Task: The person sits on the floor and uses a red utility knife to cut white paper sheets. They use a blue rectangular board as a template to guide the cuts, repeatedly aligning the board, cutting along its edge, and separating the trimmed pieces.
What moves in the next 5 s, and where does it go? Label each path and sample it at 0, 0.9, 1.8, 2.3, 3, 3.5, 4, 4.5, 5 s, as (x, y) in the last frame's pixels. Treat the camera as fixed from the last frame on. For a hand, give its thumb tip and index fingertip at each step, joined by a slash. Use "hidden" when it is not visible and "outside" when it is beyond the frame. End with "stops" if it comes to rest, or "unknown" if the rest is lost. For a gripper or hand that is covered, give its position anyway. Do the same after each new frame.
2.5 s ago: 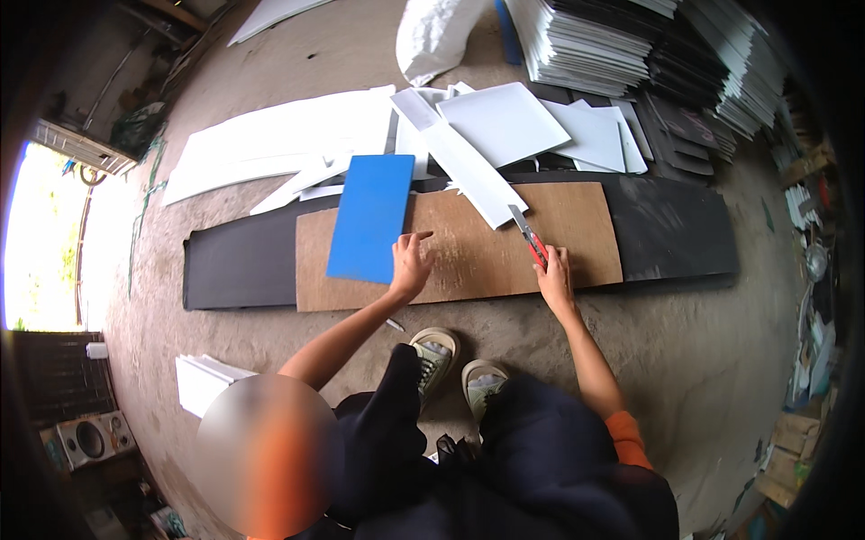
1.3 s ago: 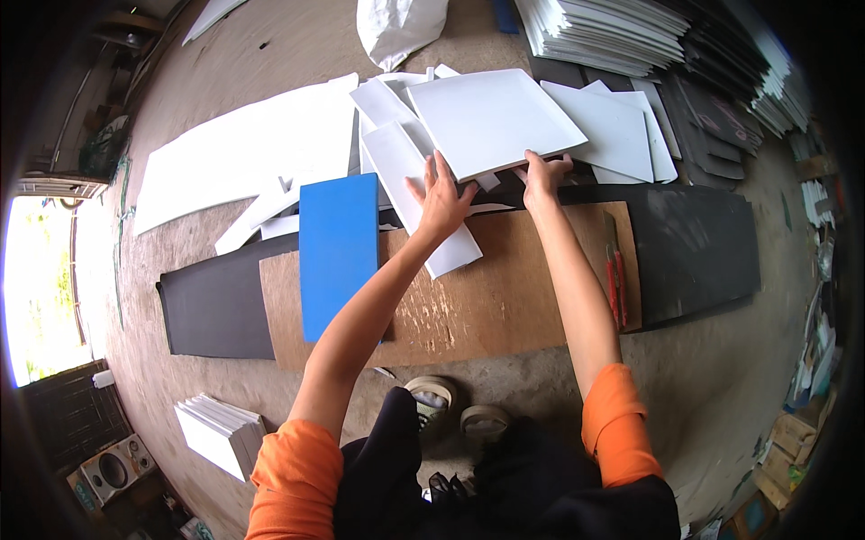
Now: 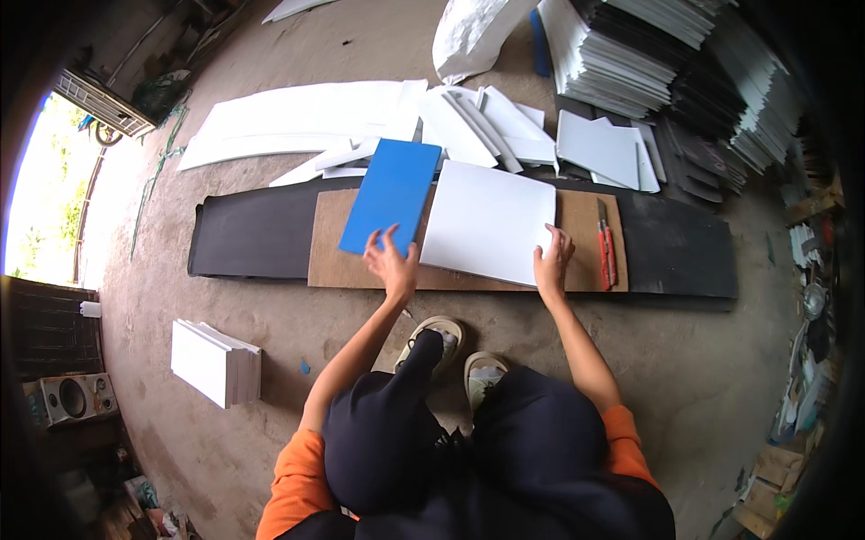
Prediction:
blue rectangular board: (391, 197) (367, 183) (491, 235) (437, 213) (456, 196) (437, 218) (411, 227) stops
squarish white sheet: (489, 223) (487, 218) (484, 188) (507, 245) (609, 164) stops
long white sheet: (318, 115) (318, 115) (318, 115) (318, 115) (318, 115) (318, 115) (318, 115) (339, 110) (328, 106)
white offcut strip: (456, 128) (456, 128) (456, 128) (456, 128) (456, 128) (456, 128) (456, 128) (447, 116) (438, 112)
left hand: (412, 250)/(387, 227) (314, 191)/(316, 191) (443, 219)/(411, 195) (356, 221)/(357, 218) (380, 206)/(390, 202) (360, 192)/(370, 199) (359, 151)/(355, 148) (377, 127)/(366, 143) (360, 120)/(353, 132)
right hand: (543, 248)/(550, 225) (519, 220)/(527, 206) (555, 251)/(571, 228) (553, 228)/(573, 212) (623, 203)/(632, 204) (555, 198)/(550, 194) (469, 171)/(469, 159) (462, 166)/(462, 150) (449, 173)/(447, 142)

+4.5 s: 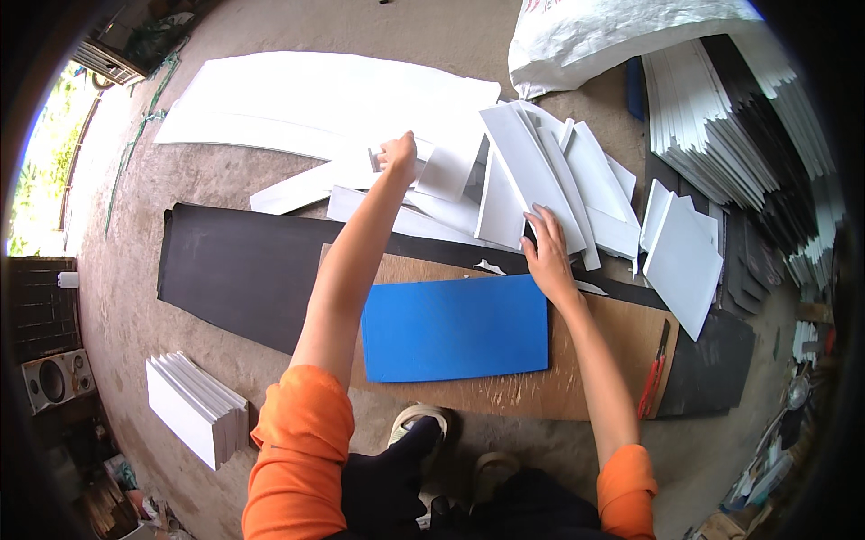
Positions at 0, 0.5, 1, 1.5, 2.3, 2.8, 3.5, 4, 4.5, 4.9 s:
red utility knife: (654, 371) (654, 371) (654, 371) (654, 371) (654, 371) (654, 371) (654, 371) (659, 409) (662, 454) outside
long white sheet: (358, 97) (344, 90) (351, 26) hidden (512, 181) (651, 192) (632, 268) (615, 294) (580, 266) (580, 266)
white offcut strip: (530, 175) (519, 165) (569, 117) hidden hidden hidden hidden hidden hidden hidden
short white offcut strip: (457, 139) (457, 139) (507, 96) hidden hidden hidden hidden hidden hidden hidden
left hand: (408, 134)/(388, 149) (388, 123)/(374, 134) (357, 58)/(337, 63) unknown
right hand: (525, 240)/(529, 216) (505, 244)/(514, 202) (603, 179)/(627, 151) (720, 206)/(738, 191) (682, 265)/(671, 246) (764, 315)/(760, 298) (704, 342)/(689, 331) (625, 362)/(651, 355) (644, 446)/(641, 437) outside

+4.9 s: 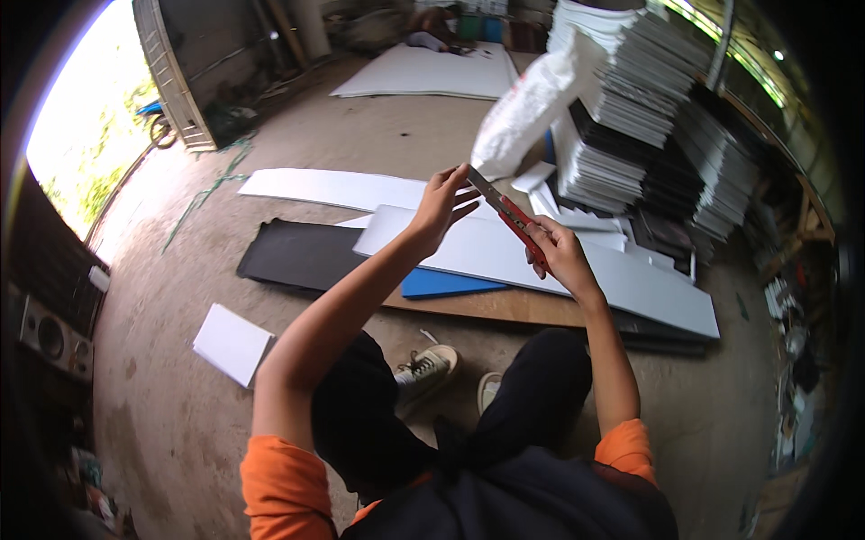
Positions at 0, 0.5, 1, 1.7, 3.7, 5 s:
red utility knife: (511, 216) (447, 188) (515, 226) (502, 235) (530, 272) (551, 270)
blue rectangular board: (446, 282) (446, 282) (446, 282) (446, 282) (395, 222) (483, 297)
long white sheet: (520, 259) (520, 259) (520, 259) (520, 259) (514, 261) (550, 281)
left hand: (468, 170)/(470, 176) (408, 157)/(411, 161) (488, 205)/(483, 210) (473, 223)/(467, 231) (348, 218)/(343, 225) (418, 289)/(409, 283)
right hand: (534, 229)/(524, 229) (472, 213)/(466, 211) (531, 243)/(542, 266) (516, 253)/(533, 267) (522, 285)/(528, 284) (549, 290)/(561, 270)

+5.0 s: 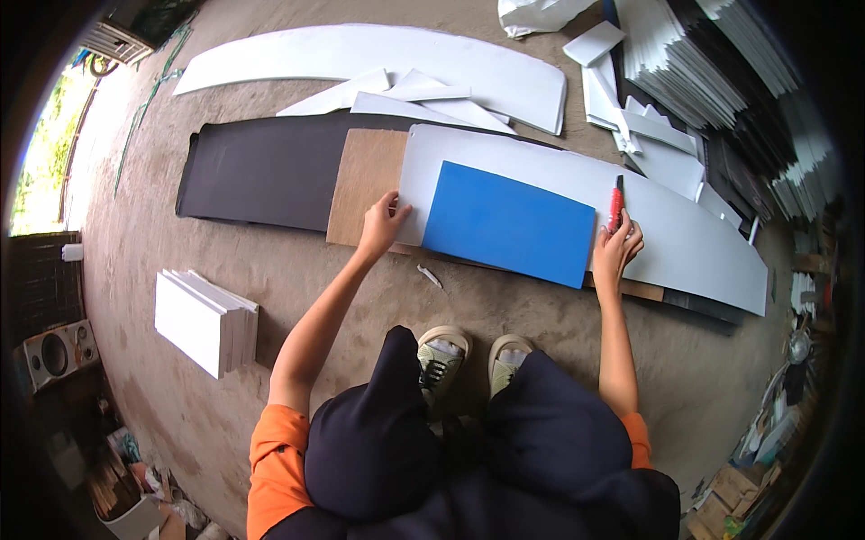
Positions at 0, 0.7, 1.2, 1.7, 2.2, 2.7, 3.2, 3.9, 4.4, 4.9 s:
blue rectangular board: (511, 223) (496, 214) (491, 210) stops
left hand: (413, 208)/(399, 192) (417, 211)/(420, 191) (419, 221)/(418, 190) (418, 223)/(417, 191) (412, 223)/(409, 190) (405, 220)/(401, 190) (405, 222)/(402, 191) (408, 222)/(404, 193) (442, 250)/(420, 194) (447, 255)/(402, 192)
right hand: (606, 229)/(629, 210) (542, 223)/(578, 194) (540, 218)/(574, 188) (538, 222)/(574, 191) (570, 223)/(584, 206) (568, 215)/(578, 200) stops

